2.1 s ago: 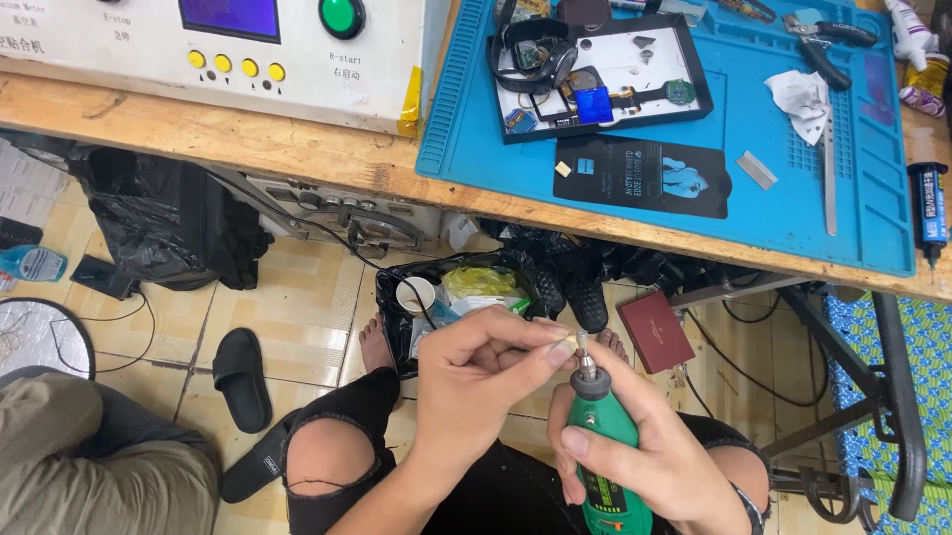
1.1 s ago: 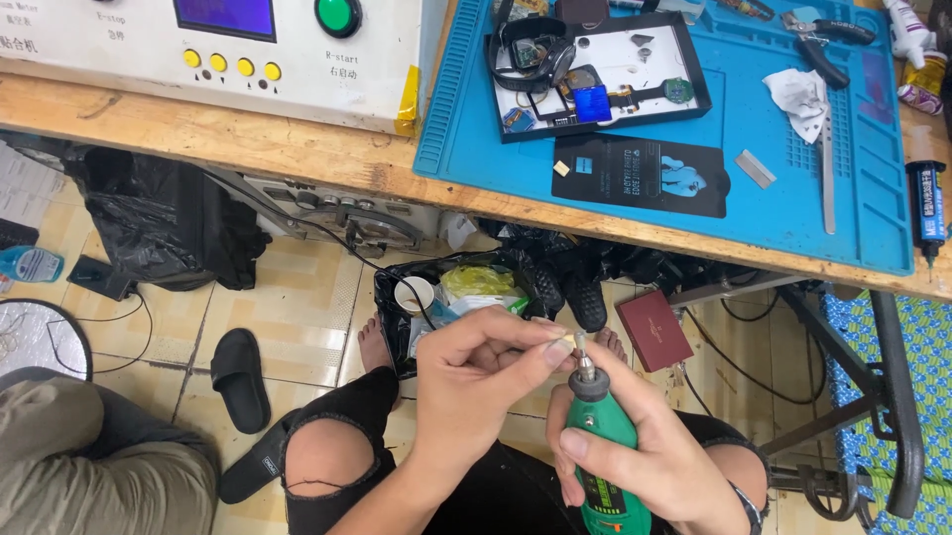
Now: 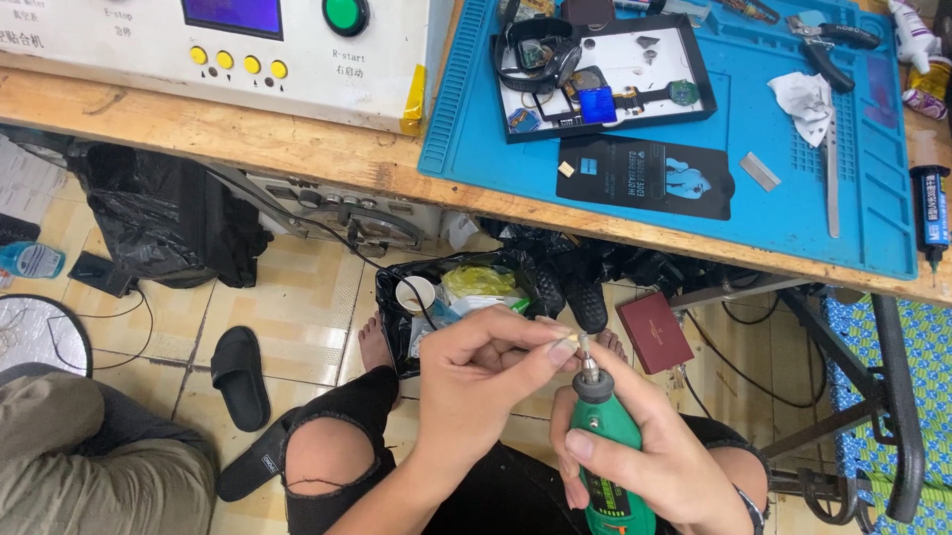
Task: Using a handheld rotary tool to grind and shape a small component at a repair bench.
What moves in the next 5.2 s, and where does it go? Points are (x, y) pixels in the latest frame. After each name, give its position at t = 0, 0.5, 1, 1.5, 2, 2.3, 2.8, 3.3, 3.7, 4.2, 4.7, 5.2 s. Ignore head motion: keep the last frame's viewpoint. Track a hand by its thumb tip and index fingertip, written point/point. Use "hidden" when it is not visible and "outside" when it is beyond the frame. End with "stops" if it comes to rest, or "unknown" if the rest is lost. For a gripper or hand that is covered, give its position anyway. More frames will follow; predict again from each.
green rotary tool: (607, 450) (606, 446) (607, 444) (602, 447) (603, 443) (603, 444) (602, 442) (598, 439) (597, 440) (610, 441) (675, 432) (672, 438)
small gold component: (573, 339) (570, 337) (573, 337) (568, 334) (571, 334) (570, 334) (568, 333) (564, 327) (563, 324) (564, 332) (591, 333) (575, 311)
left hand: (566, 351)/(559, 338) (563, 350)/(559, 335) (566, 350)/(559, 337) (562, 349)/(556, 336) (563, 347)/(557, 335) (563, 349)/(556, 336) (560, 348)/(554, 335) (556, 341)/(550, 329) (557, 340)/(549, 328) (560, 343)/(555, 333) (580, 333)/(583, 325) (570, 321)/(585, 296)
right hand: (565, 429)/(543, 321) (561, 426)/(542, 320) (565, 423)/(541, 319) (559, 425)/(537, 320) (562, 421)/(541, 319) (559, 423)/(540, 317) (557, 418)/(537, 316) (554, 416)/(536, 313) (556, 418)/(540, 314) (565, 426)/(544, 318) (635, 378)/(612, 282) (634, 403)/(602, 288)

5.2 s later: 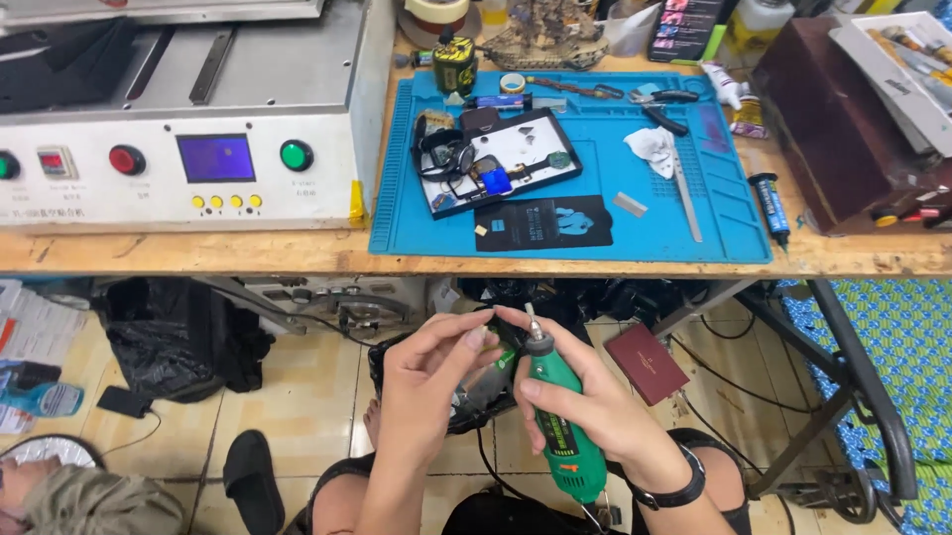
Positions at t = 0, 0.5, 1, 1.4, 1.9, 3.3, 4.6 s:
green rotary tool: (559, 407) (516, 436) (502, 437) stops
small gold component: (483, 330) (471, 351) (473, 356) stops
left hand: (480, 337)/(490, 317) (469, 359)/(472, 345) (467, 361)/(467, 353) stops
right hand: (519, 382)/(496, 308) (482, 424)/(467, 331) (468, 424)/(456, 337) (473, 423)/(455, 344) (471, 425)/(453, 351) (472, 426)/(452, 363) (470, 428)/(451, 374)

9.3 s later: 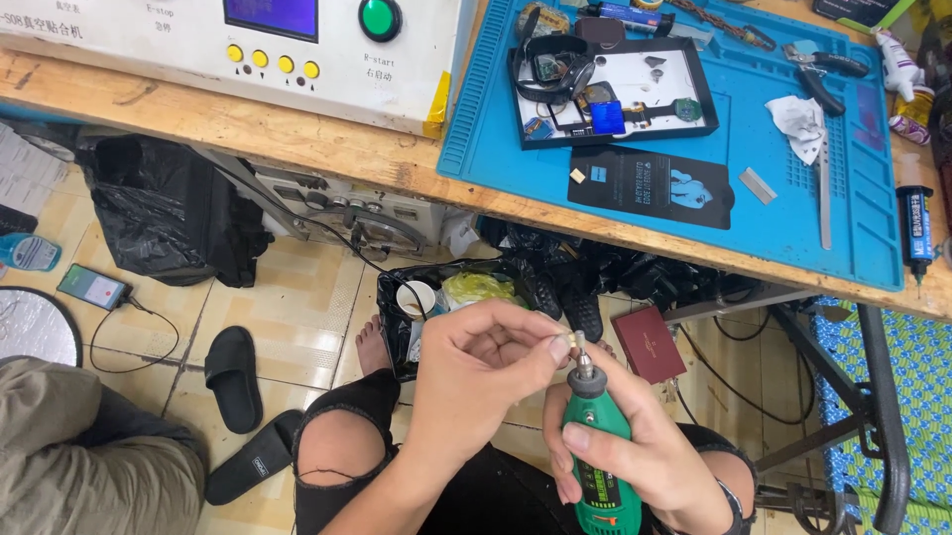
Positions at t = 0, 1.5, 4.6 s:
left hand: (565, 344)/(563, 336) (565, 343)/(560, 333) (150, 241)/(151, 243)

